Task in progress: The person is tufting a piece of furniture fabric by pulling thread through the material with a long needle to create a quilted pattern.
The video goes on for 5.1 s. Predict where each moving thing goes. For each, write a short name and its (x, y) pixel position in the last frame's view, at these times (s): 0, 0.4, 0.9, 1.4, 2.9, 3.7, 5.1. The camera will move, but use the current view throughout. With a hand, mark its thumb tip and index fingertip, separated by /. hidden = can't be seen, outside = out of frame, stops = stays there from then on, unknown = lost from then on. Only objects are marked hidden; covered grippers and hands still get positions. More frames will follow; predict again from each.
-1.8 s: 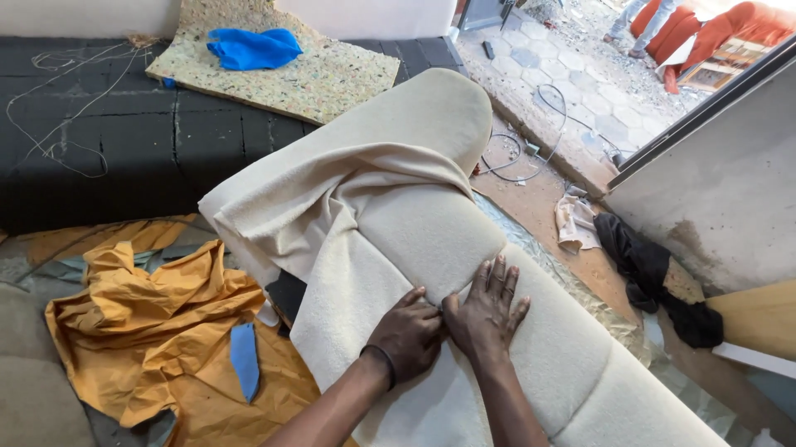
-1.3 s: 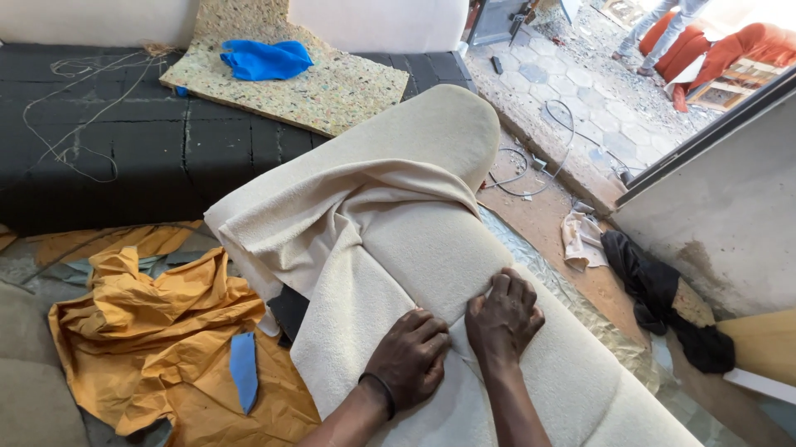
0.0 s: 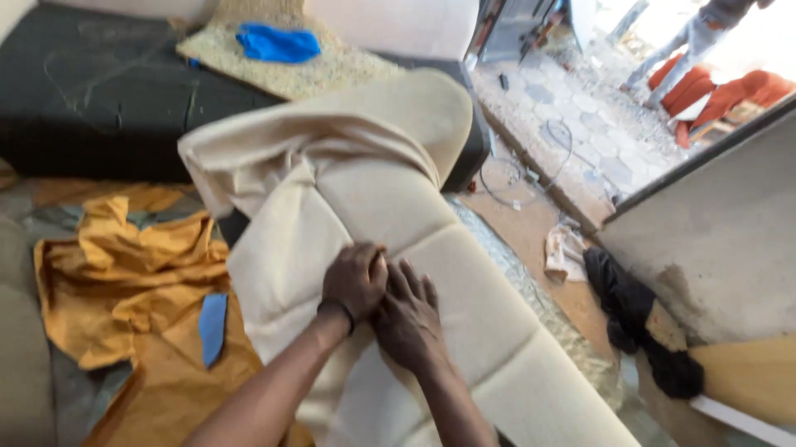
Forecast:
cream upholstery fabric: (371, 242) (382, 248) (382, 243) (385, 252) (375, 271) stops
left hand: (379, 261)/(384, 252) (377, 268)/(385, 260) (391, 273)/(390, 257) (399, 293)/(388, 257) (437, 349)/(429, 345) (437, 345)/(426, 337) (438, 346)/(428, 335)
right hand: (371, 309)/(371, 270) (367, 335)/(382, 311) (422, 432)/(439, 383) (402, 428)/(432, 376) (446, 425)/(441, 413) outside/(431, 419) outside/(422, 398)

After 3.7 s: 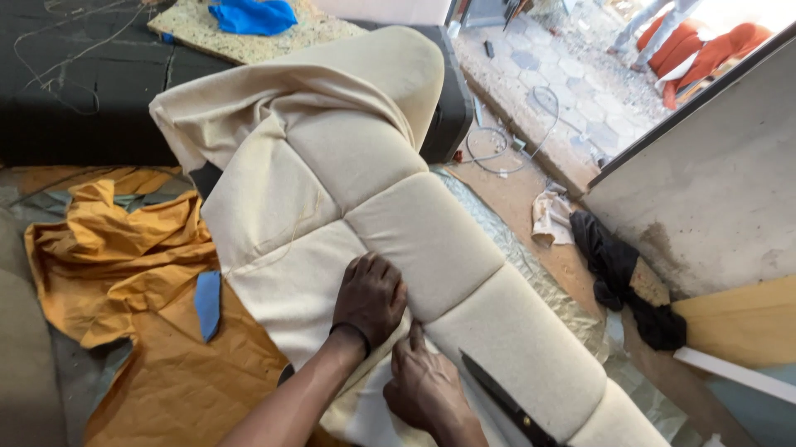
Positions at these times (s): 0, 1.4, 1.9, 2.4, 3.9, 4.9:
left hand: (404, 286)/(395, 280) (406, 286)/(397, 278) (405, 287)/(396, 279) (400, 283)/(397, 278) (389, 290)/(392, 285) (389, 290)/(391, 284)
right hand: (400, 380)/(400, 353) (392, 377)/(393, 336) (394, 377)/(394, 349) (401, 337)/(402, 332) (395, 340)/(396, 332) (395, 340)/(396, 334)

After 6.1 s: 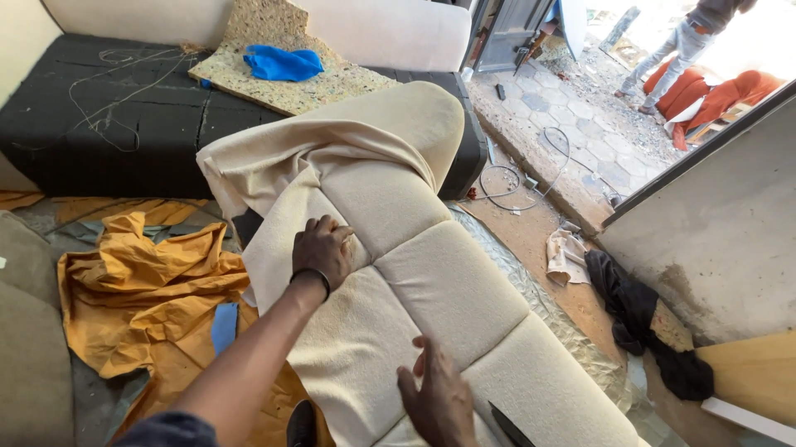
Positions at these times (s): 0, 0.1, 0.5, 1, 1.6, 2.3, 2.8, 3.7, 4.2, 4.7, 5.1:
left hand: (343, 247)/(353, 233) (352, 244)/(359, 245) (355, 265)/(374, 269) (364, 268)/(370, 266) stops
right hand: (401, 370)/(415, 349) (393, 378)/(404, 355) (403, 364)/(402, 355) (377, 302)/(379, 274) (358, 289)/(369, 271) (364, 290)/(369, 268) (363, 294)/(371, 268) stops

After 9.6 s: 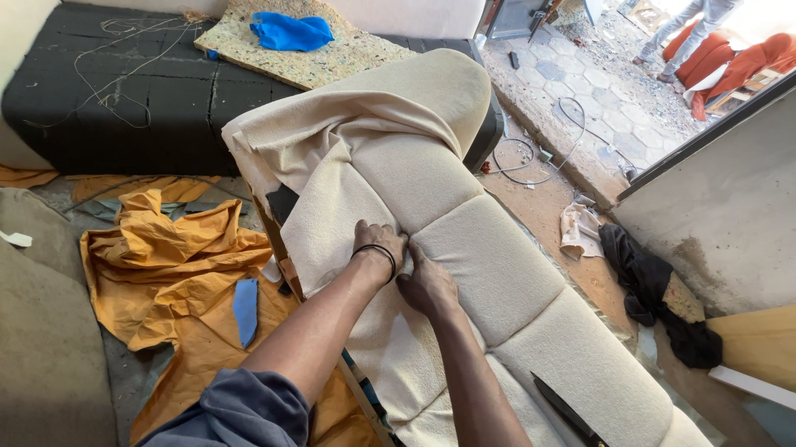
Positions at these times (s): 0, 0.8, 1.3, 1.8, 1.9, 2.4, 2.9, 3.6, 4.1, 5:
left hand: (393, 242)/(394, 246) (384, 261)/(392, 256) (403, 237)/(407, 233) (313, 254)/(288, 232) (270, 272)/(263, 260) (292, 311)/(320, 305) (270, 287)/(304, 291) (275, 270)/(314, 280) (277, 273)/(296, 306) (293, 262)/(295, 276)
right hand: (402, 277)/(410, 243) (410, 277)/(416, 259) (403, 263)/(417, 248) (358, 315)/(357, 306) (352, 339)/(340, 308) (378, 344)/(363, 335) (406, 323)/(392, 314) (403, 322)/(393, 313) (402, 323)/(392, 314) (413, 320)/(404, 311)

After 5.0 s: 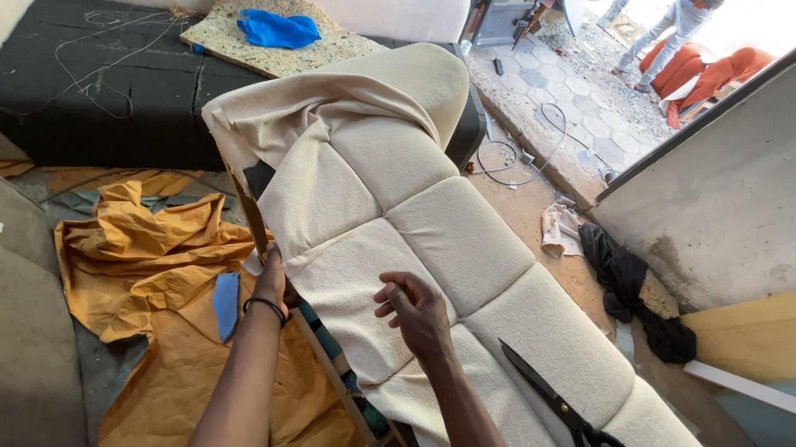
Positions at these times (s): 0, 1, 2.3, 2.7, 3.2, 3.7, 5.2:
left hand: (273, 236)/(276, 254) (447, 322)/(458, 324) (455, 344)/(456, 325) (456, 329)/(457, 319) (455, 339)/(456, 321) stops
right hand: (388, 286)/(380, 278) (520, 296)/(505, 290) (454, 356)/(441, 355) stops

